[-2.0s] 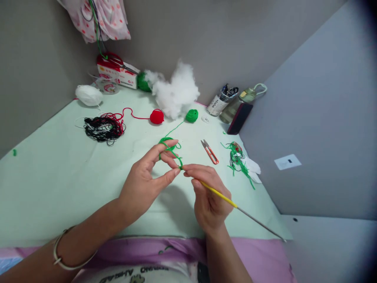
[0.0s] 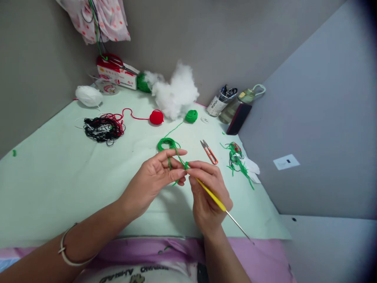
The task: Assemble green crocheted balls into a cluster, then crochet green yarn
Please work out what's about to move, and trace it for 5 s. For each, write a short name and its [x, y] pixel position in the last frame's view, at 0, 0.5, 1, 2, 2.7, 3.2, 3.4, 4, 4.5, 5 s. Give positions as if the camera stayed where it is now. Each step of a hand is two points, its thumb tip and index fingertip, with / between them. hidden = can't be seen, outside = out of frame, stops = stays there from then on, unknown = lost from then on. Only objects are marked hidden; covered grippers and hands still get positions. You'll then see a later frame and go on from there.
yellow-handled crochet hook: [216, 200] [216, 203] [194, 215] [227, 179] [224, 179] [220, 178] [221, 176] [225, 171] [224, 174] [219, 171]
small green crochet piece with working yarn: [186, 166] [183, 173] [186, 172] [180, 168] [184, 171] stops
left hand: [188, 168]/[186, 153] [184, 168]/[186, 153] [187, 168]/[182, 149] [181, 165]/[178, 148] [186, 168]/[184, 152] [186, 171]/[184, 148] [184, 172]/[182, 145] [184, 174]/[183, 148] [183, 174]/[181, 145] [184, 172]/[181, 144]
right hand: [193, 177]/[186, 173] [191, 182]/[181, 179] [188, 184]/[179, 176] [206, 174]/[200, 171] [200, 171]/[194, 169] [196, 173]/[190, 170] [199, 172]/[193, 170] [207, 170]/[200, 170] stops

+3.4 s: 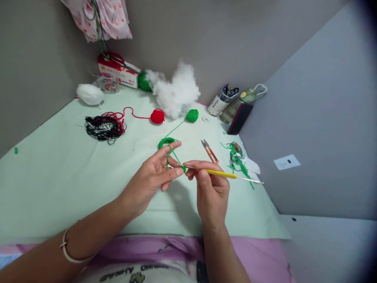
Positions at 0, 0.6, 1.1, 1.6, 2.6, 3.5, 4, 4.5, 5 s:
yellow-handled crochet hook: [221, 174] [226, 169] [225, 172] [220, 169] [222, 169] [222, 173] [224, 170] [220, 198] [220, 174]
left hand: [185, 170]/[183, 143] [185, 172]/[184, 146] [184, 172]/[182, 143] [184, 170]/[181, 142] [181, 170]/[182, 147] [184, 171]/[182, 148] [184, 170]/[181, 147] [186, 168]/[187, 157] [188, 170]/[188, 157]
right hand: [200, 170]/[194, 168] [208, 168]/[201, 168] [205, 169]/[198, 168] [205, 167]/[201, 169] [207, 168]/[201, 172] [205, 169]/[198, 171] [208, 169]/[200, 169] [194, 181]/[190, 173] [200, 169]/[194, 167]

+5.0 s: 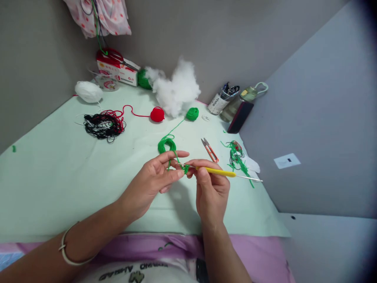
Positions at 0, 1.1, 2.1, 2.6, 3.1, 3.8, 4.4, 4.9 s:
yellow-handled crochet hook: [220, 172] [225, 170] [219, 166] [191, 208] [223, 175] [214, 200] [221, 170] [221, 172]
left hand: [188, 168]/[188, 155] [182, 165]/[185, 163] [186, 171]/[180, 144] [187, 170]/[182, 148] [189, 168]/[189, 155] [191, 169]/[188, 153] [183, 166]/[186, 154] [187, 169]/[186, 151]
right hand: [200, 167]/[194, 166] [208, 166]/[201, 165] [205, 164]/[199, 165] [185, 180]/[177, 173] [202, 169]/[194, 166] [190, 177]/[186, 168] [205, 168]/[199, 167] [202, 168]/[196, 166]

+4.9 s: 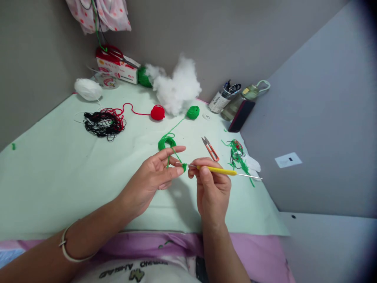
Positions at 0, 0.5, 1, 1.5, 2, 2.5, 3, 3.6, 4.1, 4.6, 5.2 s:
left hand: [187, 168]/[186, 150] [186, 166]/[185, 149] [185, 166]/[186, 157] [185, 166]/[183, 163] [185, 165]/[183, 158] [188, 170]/[181, 143] [186, 170]/[180, 145] [186, 167]/[182, 146] [186, 170]/[180, 145] [186, 169]/[183, 149] [184, 167]/[184, 159]
right hand: [203, 166]/[196, 164] [205, 165]/[198, 165] [208, 163]/[202, 163] [209, 163]/[201, 163] [209, 164]/[202, 164] [205, 165]/[197, 165] [206, 163]/[199, 165] [205, 163]/[200, 164] [205, 164]/[198, 165] [209, 164]/[200, 166] [212, 164]/[202, 165]

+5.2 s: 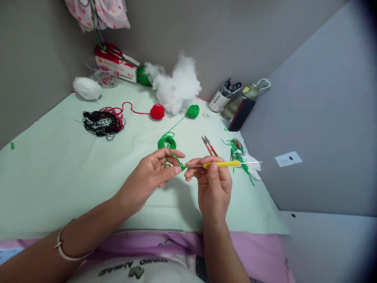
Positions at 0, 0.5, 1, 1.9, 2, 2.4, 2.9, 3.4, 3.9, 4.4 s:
yellow-handled crochet hook: [223, 164] [225, 165] [222, 165] [210, 212] [193, 210] [227, 187] [224, 174] [222, 174] [224, 188] [226, 174]
left hand: [184, 166]/[184, 158] [184, 166]/[183, 160] [187, 167]/[185, 163] [186, 166]/[173, 136] [186, 167]/[176, 140] [186, 164]/[184, 148] [188, 168]/[189, 153] [190, 167]/[186, 151] [192, 169]/[187, 148] [182, 162]/[183, 147]
right hand: [212, 162]/[202, 164] [212, 163]/[201, 165] [211, 163]/[201, 165] [187, 181]/[180, 173] [183, 181]/[176, 172] [203, 174]/[194, 170] [203, 169]/[197, 166] [198, 170]/[191, 166] [199, 172]/[194, 167] [208, 168]/[200, 166]

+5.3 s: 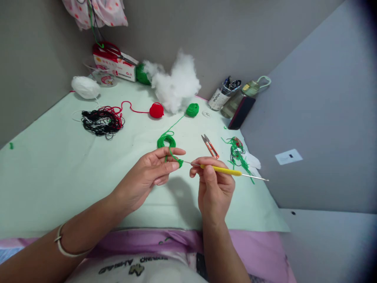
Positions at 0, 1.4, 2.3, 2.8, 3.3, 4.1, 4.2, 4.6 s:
yellow-handled crochet hook: [224, 171] [225, 174] [219, 170] [217, 167] [216, 167] [203, 213] [219, 201] [228, 172]
small green crochet piece with working yarn: [180, 163] [180, 162] [185, 168] [183, 165] [183, 165] [185, 169] [185, 169] [182, 165]
left hand: [182, 162]/[184, 155] [184, 163]/[181, 160] [189, 171]/[177, 141] [185, 171]/[180, 145] [185, 168]/[181, 145] [186, 166]/[186, 153] [187, 167]/[186, 153] [186, 165]/[182, 148]
right hand: [207, 165]/[199, 165] [206, 167]/[200, 164] [203, 166]/[196, 165] [204, 164]/[198, 164] [204, 163]/[197, 163] [184, 181]/[180, 176] [192, 179]/[188, 173] [210, 169]/[202, 168]

